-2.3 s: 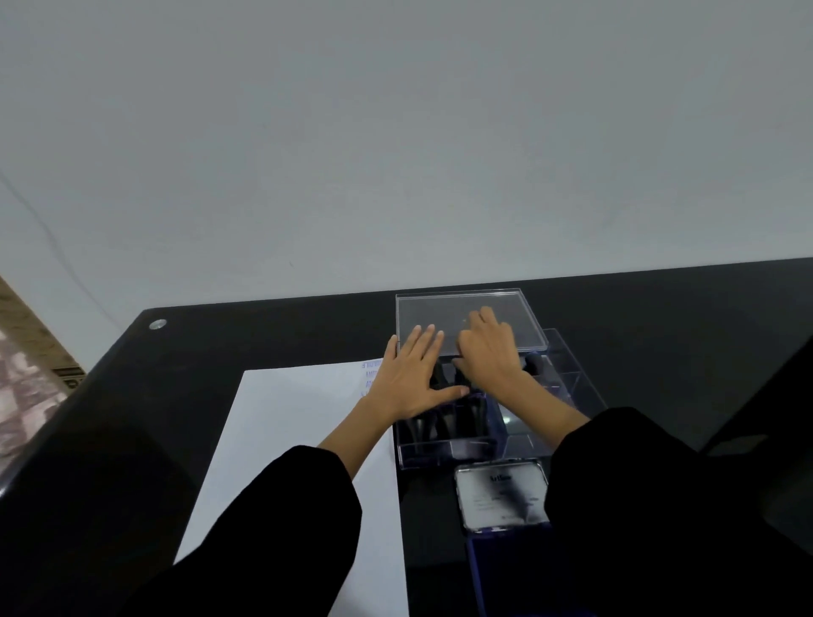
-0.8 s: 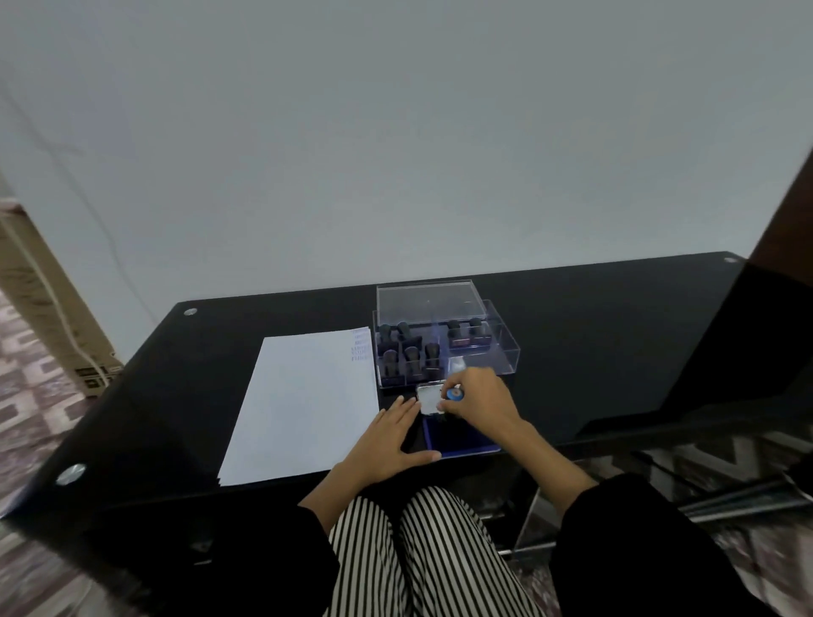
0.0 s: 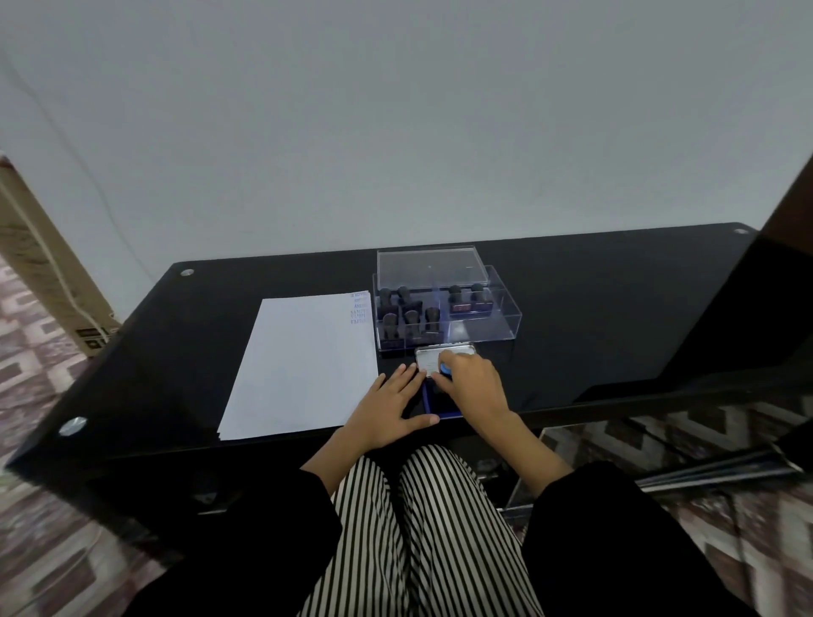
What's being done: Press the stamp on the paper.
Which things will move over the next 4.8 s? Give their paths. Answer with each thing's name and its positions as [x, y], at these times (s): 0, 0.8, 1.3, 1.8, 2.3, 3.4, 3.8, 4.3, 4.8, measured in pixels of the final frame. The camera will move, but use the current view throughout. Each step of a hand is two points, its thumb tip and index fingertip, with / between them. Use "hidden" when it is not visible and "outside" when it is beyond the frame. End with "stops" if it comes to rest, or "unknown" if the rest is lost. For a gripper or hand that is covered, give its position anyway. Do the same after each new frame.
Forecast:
black rubber stamp with blue top: [446, 374] hidden hidden hidden hidden [354, 305] [355, 316] stops
left hand: [437, 414]/[424, 363] [437, 414]/[423, 365] [436, 415]/[424, 365] [436, 414]/[424, 365] [437, 415]/[423, 365] [335, 327]/[329, 310] [338, 337]/[329, 316] stops
right hand: [432, 363]/[444, 360] [435, 374]/[443, 370] [437, 384]/[444, 376] [435, 375]/[443, 374] [434, 373]/[442, 369] [347, 291]/[352, 296] [347, 300]/[354, 303] stops

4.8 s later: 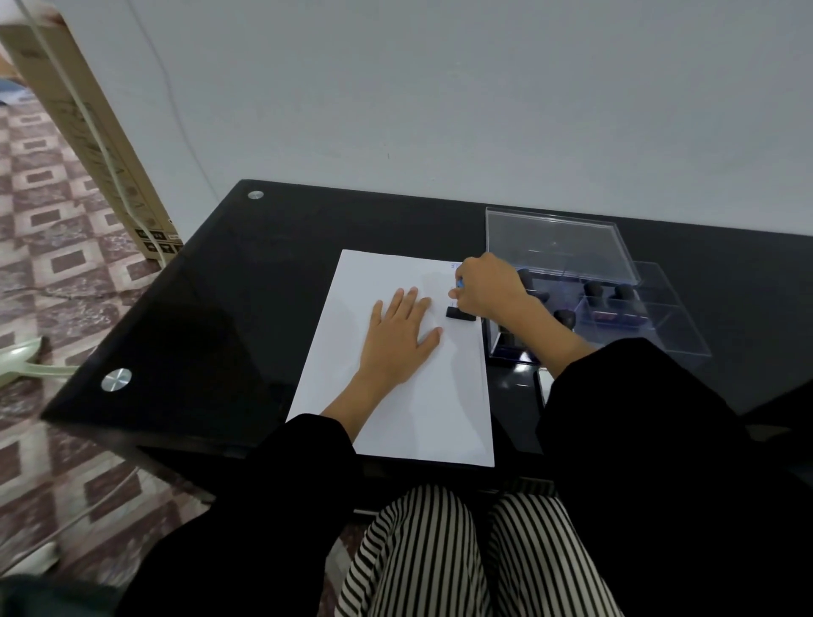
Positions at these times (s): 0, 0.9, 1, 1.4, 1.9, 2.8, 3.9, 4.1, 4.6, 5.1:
black rubber stamp with blue top: [461, 304] [461, 305] [465, 287] [537, 259] [613, 403] hidden hidden hidden [585, 424] [590, 434]
left hand: [438, 323]/[425, 292] [437, 326]/[423, 295] [438, 321]/[425, 293] [478, 293]/[484, 267] [564, 445]/[559, 390] [586, 486]/[561, 398] stops
right hand: [450, 284]/[463, 279] [454, 288]/[462, 286] [464, 270]/[469, 270] [536, 239]/[539, 247] [609, 380]/[610, 379] [573, 422]/[589, 426] [589, 407]/[588, 429] [579, 409]/[589, 432] [587, 398]/[589, 428] [594, 408]/[594, 436]

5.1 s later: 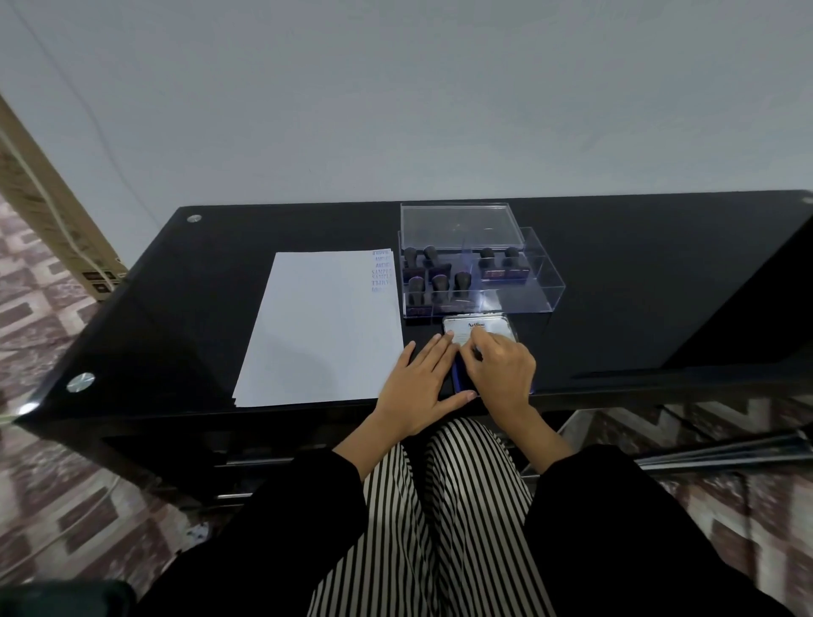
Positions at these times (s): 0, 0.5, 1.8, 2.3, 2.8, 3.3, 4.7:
black rubber stamp with blue top: [476, 355] [474, 348] [476, 352] [473, 346] [477, 356] [471, 346] [377, 265]
left hand: [473, 392]/[456, 337] [475, 392]/[456, 334] [467, 386]/[451, 335] [469, 386]/[453, 335] [467, 386]/[452, 336] [468, 386]/[453, 335] [335, 283]/[330, 263]
right hand: [476, 334]/[480, 357] [472, 344]/[478, 355] [474, 331]/[478, 352] [469, 340]/[475, 351] [477, 336]/[481, 358] [463, 343]/[473, 351] [372, 236]/[377, 247]

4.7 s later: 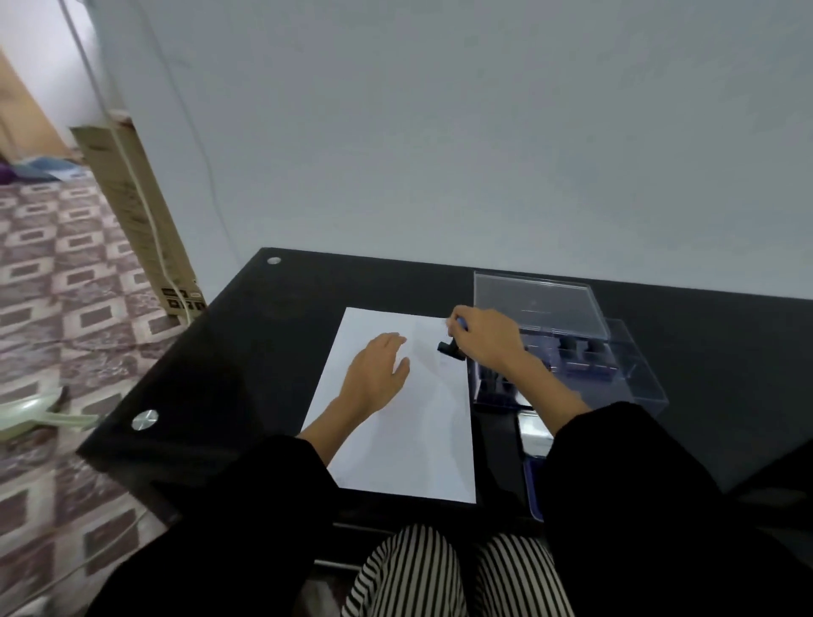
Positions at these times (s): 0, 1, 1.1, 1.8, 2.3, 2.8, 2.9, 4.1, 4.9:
black rubber stamp with blue top: [453, 343] [447, 368] [447, 368] [446, 368] [445, 368] [446, 368] [445, 368] [555, 470] [552, 460]
left hand: [405, 355]/[402, 332] [430, 387]/[415, 352] [430, 388]/[415, 352] [430, 387]/[414, 353] [431, 387]/[414, 353] [431, 388]/[415, 353] [431, 389]/[414, 354] [507, 503]/[507, 447] [509, 504]/[507, 447]
right hand: [453, 314]/[455, 324] [441, 351]/[450, 347] [443, 352]/[451, 348] [447, 354]/[451, 347] [447, 354]/[452, 349] [446, 349]/[449, 346] [445, 351]/[448, 348] [558, 452]/[555, 455] [545, 460]/[557, 474]

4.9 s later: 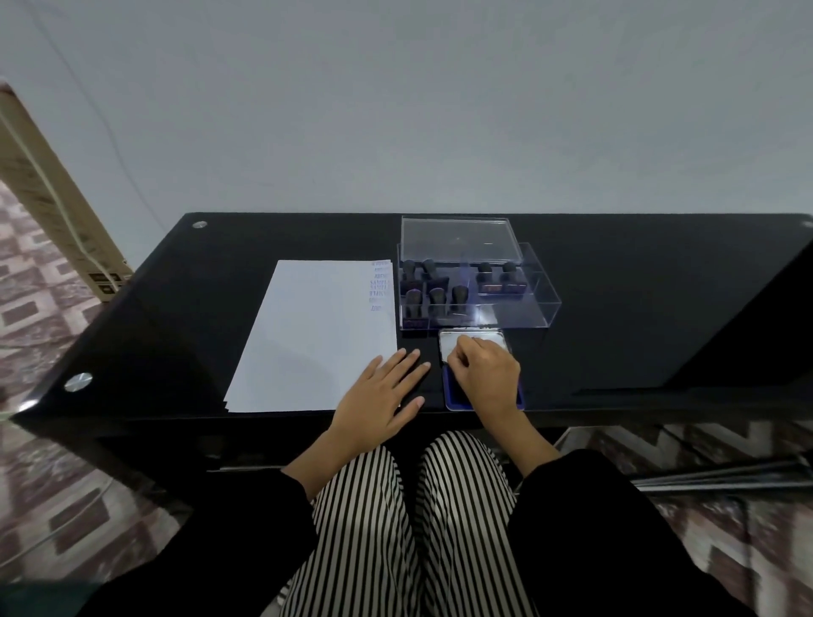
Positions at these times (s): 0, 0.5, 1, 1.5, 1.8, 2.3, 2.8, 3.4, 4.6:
black rubber stamp with blue top: [464, 361] [466, 366] [462, 358] [467, 376] [464, 364] [464, 356] [397, 277] [373, 302] [370, 309]
left hand: [423, 397]/[427, 358] [420, 389]/[421, 366] [421, 390]/[421, 367] [423, 391]/[423, 363] [421, 393]/[423, 364] [424, 396]/[427, 356] [365, 313]/[368, 296] [345, 329]/[332, 302] [344, 329]/[331, 303]
right hand: [460, 364]/[466, 370] [465, 347]/[467, 367] [461, 353]/[466, 365] [465, 351]/[468, 376] [459, 355]/[463, 370] [456, 361]/[463, 368] [399, 248]/[402, 260] [360, 283]/[372, 286] [362, 291]/[372, 289]

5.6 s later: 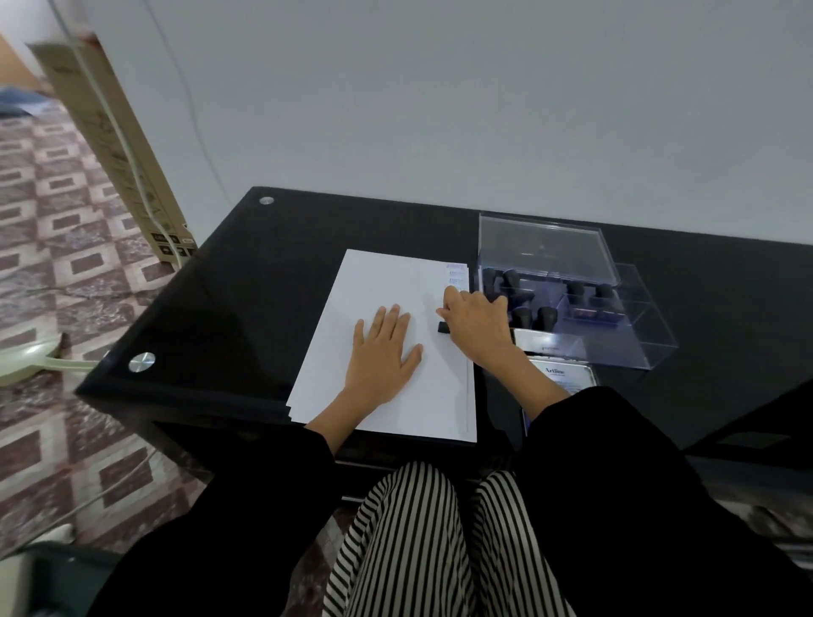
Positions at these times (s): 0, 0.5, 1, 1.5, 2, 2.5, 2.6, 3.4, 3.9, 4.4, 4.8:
black rubber stamp with blue top: [446, 322] [530, 268] [574, 257] [545, 265] [525, 285] [532, 288] [534, 289] [550, 297] stops
black rubber stamp with blue top: [514, 285] [514, 285] [514, 285] [514, 285] [514, 285] [512, 273] [514, 267] [573, 381] [566, 409] [572, 411] [558, 401]
left hand: [418, 342]/[404, 308] [425, 322]/[423, 296] [478, 284]/[490, 269] [512, 273]/[509, 248] [511, 274]/[504, 245] [507, 269]/[505, 243] [507, 265]/[510, 240] [509, 418]/[509, 375] [526, 445]/[516, 383] [531, 457]/[517, 387] [533, 459]/[516, 387]
right hand: [442, 301]/[452, 298] [523, 252]/[539, 255] [566, 235]/[584, 226] [537, 246]/[553, 245] [526, 270]/[544, 266] [511, 267]/[517, 270] [509, 260]/[515, 262] [558, 379]/[565, 362] [548, 408]/[558, 392] [553, 409]/[567, 397] [536, 384]/[550, 394]

